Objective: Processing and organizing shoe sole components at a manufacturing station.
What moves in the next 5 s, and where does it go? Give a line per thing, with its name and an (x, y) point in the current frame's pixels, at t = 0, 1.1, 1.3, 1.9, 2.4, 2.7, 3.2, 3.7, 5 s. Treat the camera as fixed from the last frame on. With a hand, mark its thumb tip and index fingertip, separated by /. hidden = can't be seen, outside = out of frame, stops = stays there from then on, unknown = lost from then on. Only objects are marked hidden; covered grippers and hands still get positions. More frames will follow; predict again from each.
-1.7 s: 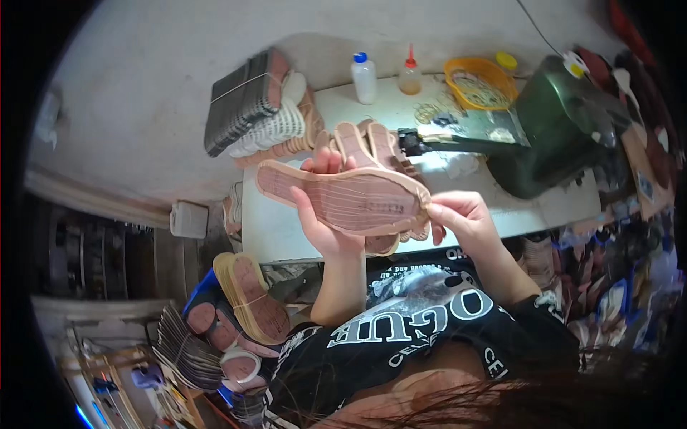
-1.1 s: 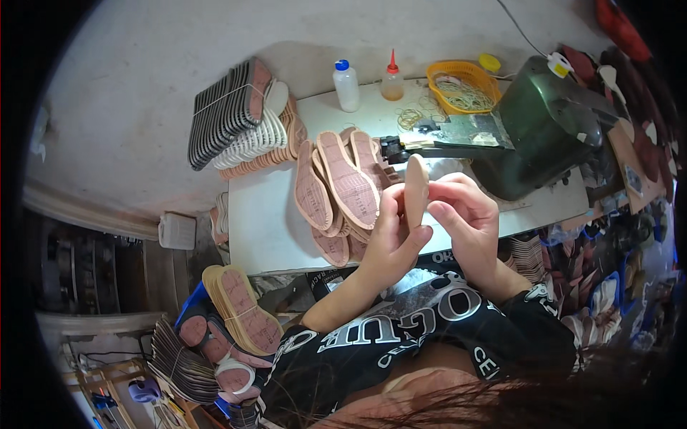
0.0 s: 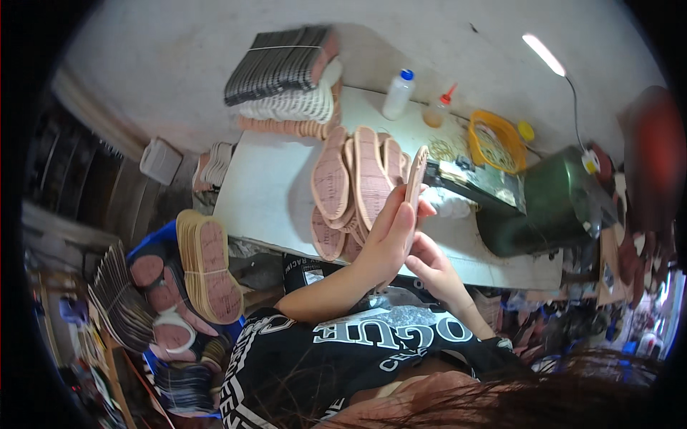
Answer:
pink insole with folded beige edging: (413, 204) (335, 225) (368, 213) (353, 225) (330, 224) (345, 219) (384, 214) (368, 219) hidden
stack of pink insoles with beige edging: (354, 188) (358, 204) (339, 218) (328, 218) (351, 218) (324, 221) (348, 217) (327, 226) (291, 210)
left hand: (407, 207)/(424, 190) (331, 229)/(307, 212) (329, 227)/(311, 211) (315, 231)/(308, 220) (308, 232)/(309, 226) (312, 220)/(313, 228) (344, 214)/(309, 181) (285, 233)/(285, 227) (288, 204)/(269, 201)
right hand: (407, 258)/(399, 245) (354, 257)/(360, 211) (372, 237)/(382, 204) (355, 259)/(358, 225) (334, 248)/(338, 226) (349, 241)/(356, 227) (382, 236)/(401, 203) (374, 249)/(401, 184) (284, 260)/(297, 214)

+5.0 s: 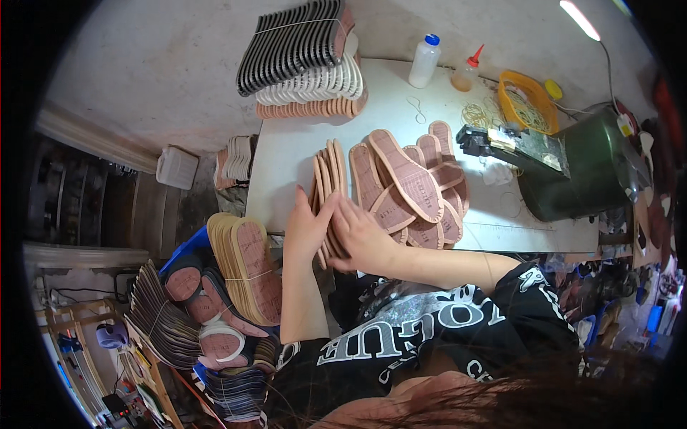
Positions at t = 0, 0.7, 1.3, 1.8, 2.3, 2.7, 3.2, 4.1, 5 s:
stack of pink insoles with beige edging: (335, 198) (346, 205) (345, 206) (336, 206) (344, 208) (345, 208) (344, 210) (340, 208) (341, 206)
left hand: (329, 192)/(305, 190) (357, 194)/(321, 169) (347, 195)/(321, 173) (332, 198)/(306, 178) (361, 201)/(314, 167) (358, 201)/(313, 168) (357, 203)/(313, 171) (361, 191)/(300, 161) (350, 195)/(291, 164)
right hand: (332, 251)/(340, 201) (408, 208)/(415, 191) (388, 206)/(402, 163) (377, 222)/(386, 180) (392, 243)/(395, 210) (414, 228)/(425, 201) (417, 209)/(414, 203) (358, 229)/(373, 193) (393, 217)/(406, 172)

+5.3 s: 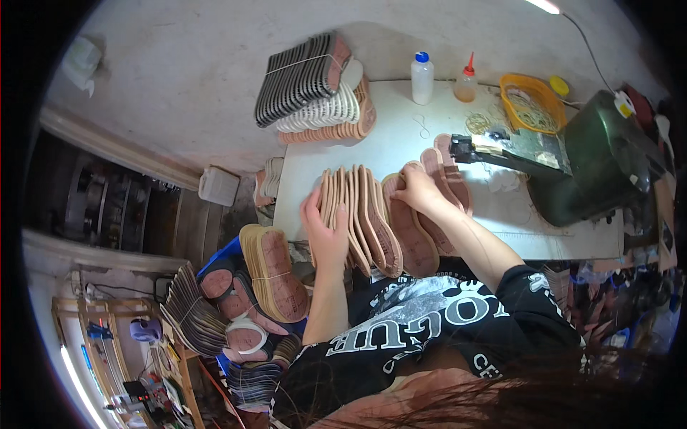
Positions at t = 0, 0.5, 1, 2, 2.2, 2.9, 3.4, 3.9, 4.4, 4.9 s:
pink insole with wide yellowish edging: (409, 226) (462, 222) (453, 207) (467, 168) (469, 162) (456, 157) (445, 159) (435, 165) (439, 189) (459, 189)
left hand: (347, 210)/(315, 193) (459, 227)/(452, 201) (458, 192)/(455, 182) (469, 129)/(453, 130) (469, 121)/(450, 125) (473, 115)/(450, 91) (468, 144)/(457, 129) (467, 147)/(444, 139) (479, 145)/(446, 163) (480, 146)/(462, 163)
right hand: (395, 196)/(403, 176) (488, 196)/(474, 183) (466, 217)/(448, 216) (491, 201)/(481, 196) (493, 198)/(480, 195) (485, 171)/(468, 169) (484, 154)/(462, 160) (485, 151)/(467, 154) (476, 164)/(464, 167) (481, 167)/(469, 171)

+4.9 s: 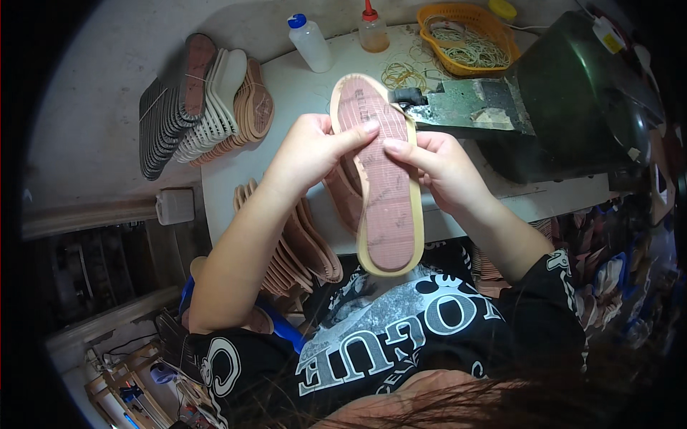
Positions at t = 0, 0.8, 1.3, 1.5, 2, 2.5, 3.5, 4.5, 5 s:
pink insole with wide yellowish edging: (381, 172) (377, 113) (365, 107) (358, 109) (333, 183) (397, 163) (319, 242) (301, 232) hidden
stack of pink insoles with beige edging: (295, 247) (295, 247) (295, 247) (295, 247) (295, 247) (295, 247) (295, 247) (284, 231) (278, 226)
left hand: (383, 125)/(365, 150) (361, 68)/(324, 83) (377, 109)/(364, 90) (374, 109)/(352, 96) (380, 121)/(359, 140) (383, 104)/(358, 137) (283, 181)/(321, 192) (281, 240)/(252, 228) (328, 227)/(325, 221)
right hand: (391, 153)/(380, 157) (385, 160)/(370, 170) (387, 126)/(366, 134) (387, 124)/(365, 133) (392, 121)/(370, 131) (420, 192)/(406, 202) (333, 317)/(364, 295) (366, 210)/(389, 159) (349, 224)/(345, 179)

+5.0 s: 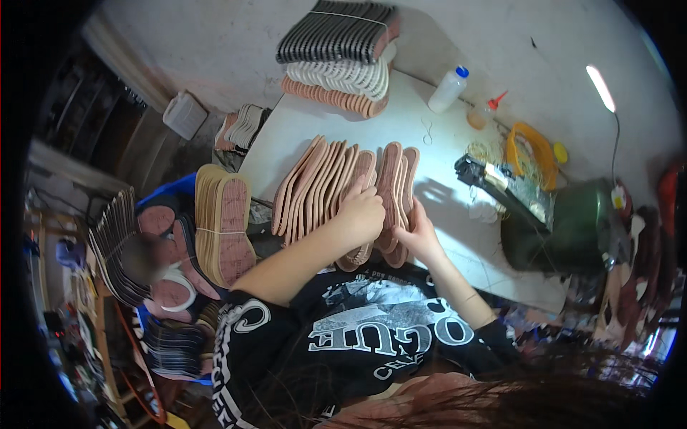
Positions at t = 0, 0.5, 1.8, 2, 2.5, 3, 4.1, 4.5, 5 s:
stack of pink insoles with beige edging: (324, 193) (326, 190) (354, 209) (366, 209) (385, 176) (368, 209) (397, 188) (400, 183) (372, 209)
left hand: (379, 221)/(372, 216) (379, 212)/(369, 209) (332, 190)/(314, 172) (344, 207)/(324, 167) (361, 207)/(348, 149) (353, 191)/(326, 173) (363, 201)/(332, 143) (388, 185)/(369, 143) (400, 171)/(374, 154)
right hand: (396, 228)/(409, 195) (407, 235)/(420, 202) (386, 200)/(381, 196) (392, 208)/(394, 191) (411, 201)/(423, 173) (408, 198)/(421, 213) (424, 218)/(431, 194) (419, 210)/(423, 202) (403, 223)/(389, 235)

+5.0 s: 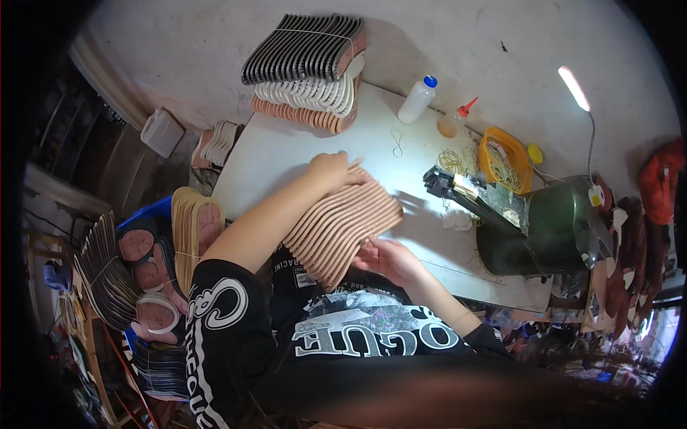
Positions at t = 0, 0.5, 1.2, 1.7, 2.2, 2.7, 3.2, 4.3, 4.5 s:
stack of pink insoles with beige edging: (343, 223) (352, 261) (353, 260) (357, 260) (355, 263) (356, 264) (359, 264) (349, 260) (349, 260)
pale rubber band: (397, 144) (397, 144) (397, 144) (389, 150) (398, 208) (415, 220) (413, 226) (385, 230) (379, 247)
left hand: (368, 183)/(343, 168) (390, 233)/(374, 228) (351, 220)/(353, 214) (364, 230)/(359, 218) (365, 237)/(350, 226) (367, 236)/(350, 227) (368, 237)/(354, 221) (374, 230)/(347, 219) (355, 231)/(336, 221)
right hand: (374, 235)/(361, 248) (418, 268)/(396, 278) (379, 216)/(376, 211) (380, 164)/(382, 161) (396, 206)/(385, 193) (401, 227)/(398, 205) (396, 224)/(412, 226) (380, 244)/(392, 228) (392, 270)/(398, 263)

